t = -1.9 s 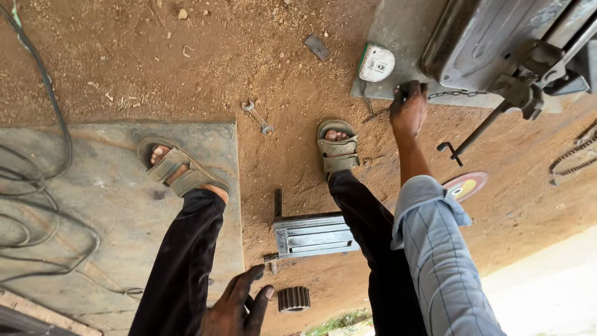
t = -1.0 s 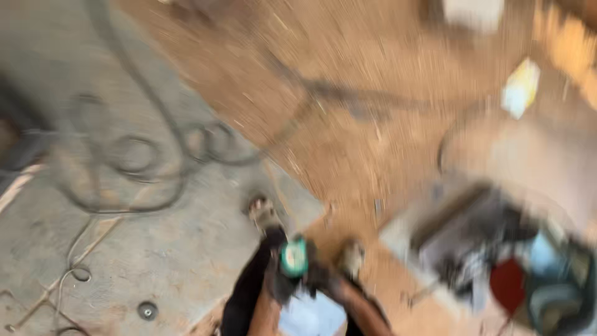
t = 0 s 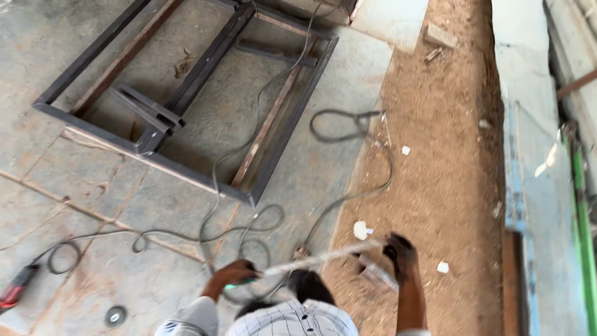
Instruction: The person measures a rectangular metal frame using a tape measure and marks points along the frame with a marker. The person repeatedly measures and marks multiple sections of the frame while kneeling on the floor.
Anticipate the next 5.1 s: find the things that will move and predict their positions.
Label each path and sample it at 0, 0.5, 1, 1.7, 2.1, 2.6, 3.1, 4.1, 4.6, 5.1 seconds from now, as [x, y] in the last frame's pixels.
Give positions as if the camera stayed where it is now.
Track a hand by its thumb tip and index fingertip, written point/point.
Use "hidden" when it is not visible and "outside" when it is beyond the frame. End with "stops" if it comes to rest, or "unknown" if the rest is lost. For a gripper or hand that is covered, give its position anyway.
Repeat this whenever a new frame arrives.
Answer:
green and white tape measure: [241, 279] [232, 242] [287, 128] [311, 145] [296, 141] [298, 152] [293, 145] [284, 152] [289, 149] [289, 150]
short dark steel tube with a rust spot: [277, 54] [277, 54] [277, 54] [277, 54] [280, 56] [273, 61] [291, 82] stops
left hand: [269, 273]/[263, 270] [248, 189]/[244, 195] [299, 79]/[296, 84] [311, 95]/[309, 98] [303, 103]/[302, 106] [302, 120]/[301, 122] [298, 116]/[297, 117] [292, 125]/[291, 128] stops
right hand: [388, 231]/[387, 229] [370, 143]/[366, 143] [361, 79]/[362, 83] [325, 81]/[325, 82] [304, 77]/[302, 75] [293, 84]/[303, 80] [303, 101]/[299, 102] [316, 71]/[309, 71] [320, 68]/[313, 69] [323, 73]/[324, 73]

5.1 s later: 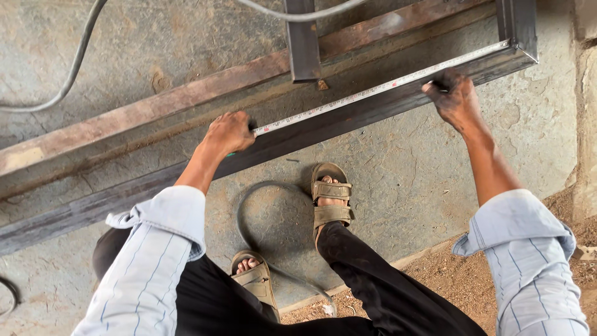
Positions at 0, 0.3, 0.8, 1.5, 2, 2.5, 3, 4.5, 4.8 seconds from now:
green and white tape measure: [243, 134] [245, 133] [250, 129] [250, 131] [250, 133] [246, 134] [239, 138] [231, 142] [229, 143]
small white chalk marker: [428, 85] [380, 108] [353, 108] [339, 111] [345, 100] [407, 81] [377, 98] [416, 86] [438, 85]
left hand: [245, 135]/[245, 130] [247, 135]/[249, 128] [245, 137]/[246, 131] [243, 140]/[246, 138] [242, 142]/[246, 138] [243, 140]/[243, 140] [247, 139]/[242, 135] [248, 145]/[243, 138] [248, 147]/[234, 136]
right hand: [427, 84]/[430, 85] [380, 110]/[381, 107] [353, 111]/[356, 108] [339, 113]/[342, 111] [350, 102]/[351, 102] [415, 83]/[409, 82] [378, 99]/[380, 94] [425, 88]/[425, 87] [442, 85]/[451, 77]

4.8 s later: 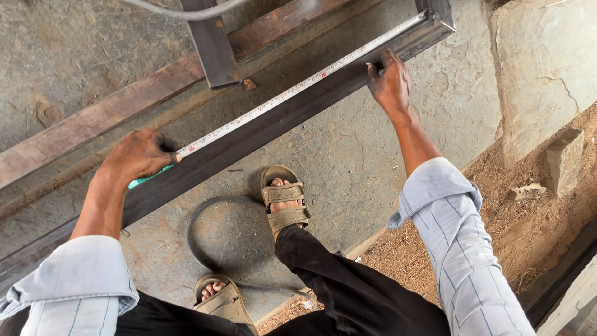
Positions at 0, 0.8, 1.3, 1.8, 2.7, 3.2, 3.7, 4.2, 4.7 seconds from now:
green and white tape measure: [159, 161] [149, 165] [148, 166] [149, 166] [149, 167] [149, 165] [160, 159] [216, 125] [248, 105]
small white chalk marker: [368, 64] [366, 66] [364, 59] [363, 59] [360, 58] [375, 59] [349, 83] hidden hidden
left hand: [181, 161]/[163, 151] [173, 162]/[166, 151] [173, 165]/[163, 157] [174, 165]/[165, 156] [174, 164]/[163, 156] [173, 164]/[159, 156] [183, 154]/[177, 149] [228, 131]/[218, 127] [261, 104]/[252, 98]
right hand: [373, 64]/[380, 55] [368, 70]/[370, 66] [365, 62]/[367, 58] [364, 61]/[365, 54] [365, 63]/[363, 57] [376, 59]/[379, 52] [355, 85]/[354, 68] [398, 167]/[398, 163] [438, 219]/[441, 217]

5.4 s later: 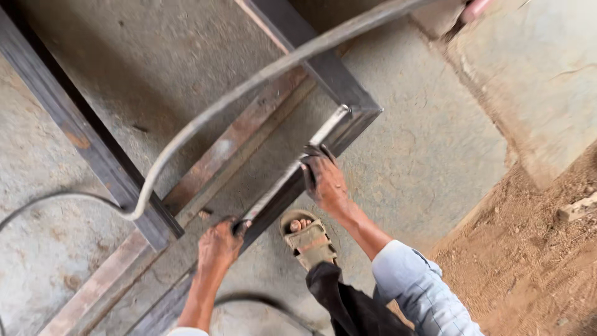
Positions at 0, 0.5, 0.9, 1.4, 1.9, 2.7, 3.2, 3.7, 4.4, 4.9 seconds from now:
green and white tape measure: [230, 231] [235, 210] [237, 214] [235, 218] stops
small white chalk marker: hidden hidden [308, 162] [328, 148] [316, 154] [332, 139] [346, 128] [343, 121] stops
left hand: [246, 222]/[239, 222] [249, 205]/[238, 194] [254, 206]/[244, 202] [253, 207]/[245, 203] [253, 208]/[245, 205] [253, 212]/[245, 208] [254, 212]/[248, 211] [255, 213]/[248, 212] [254, 213]/[248, 213] [253, 213]/[245, 208]
right hand: [304, 166]/[304, 160] [309, 164]/[309, 150] [311, 163]/[311, 157] [331, 150]/[332, 145] [319, 155]/[319, 150] [335, 142]/[335, 136] [348, 130]/[347, 127] [348, 124]/[348, 119] stops

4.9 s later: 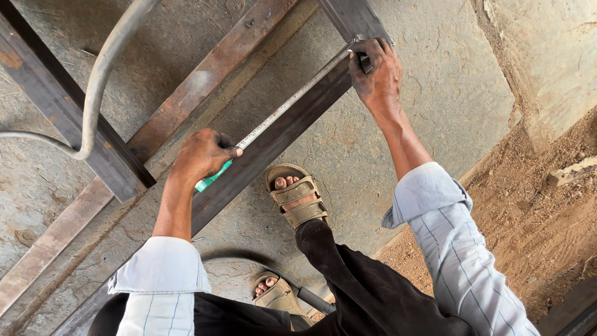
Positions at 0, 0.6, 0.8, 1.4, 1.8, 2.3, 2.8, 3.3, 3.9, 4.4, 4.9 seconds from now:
small white chalk marker: [351, 52] [338, 70] [354, 60] [348, 51] [347, 51] [347, 51] [349, 55] [341, 62] [347, 58] [338, 62] [335, 63]
right hand: [355, 57]/[357, 52] [344, 74]/[342, 68] [358, 64]/[356, 56] [353, 54]/[353, 48] [352, 55]/[351, 50] [353, 55]/[352, 51] [357, 58]/[354, 54] [345, 67]/[346, 61] [351, 62]/[353, 59] [341, 66]/[343, 62] [338, 67]/[341, 63]

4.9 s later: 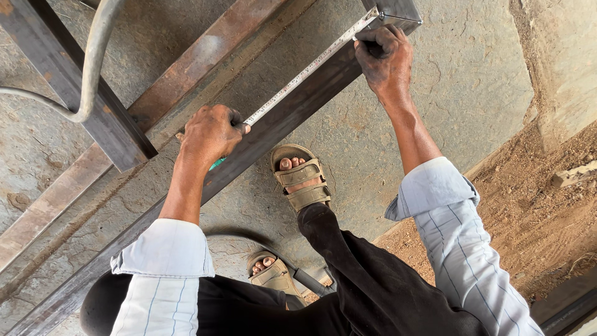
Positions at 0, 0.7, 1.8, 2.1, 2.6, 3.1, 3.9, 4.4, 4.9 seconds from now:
small white chalk marker: [354, 39] [354, 43] [345, 52] [348, 50] [343, 50] [345, 54] [347, 67] [341, 66] [342, 64]
right hand: [358, 43]/[360, 39] [359, 48]/[361, 43] [351, 55]/[353, 53] [352, 54]/[353, 50] [348, 54]/[350, 50] [351, 58]/[353, 52] [352, 73]/[354, 71] [344, 71]/[347, 67] [346, 69]/[348, 66]

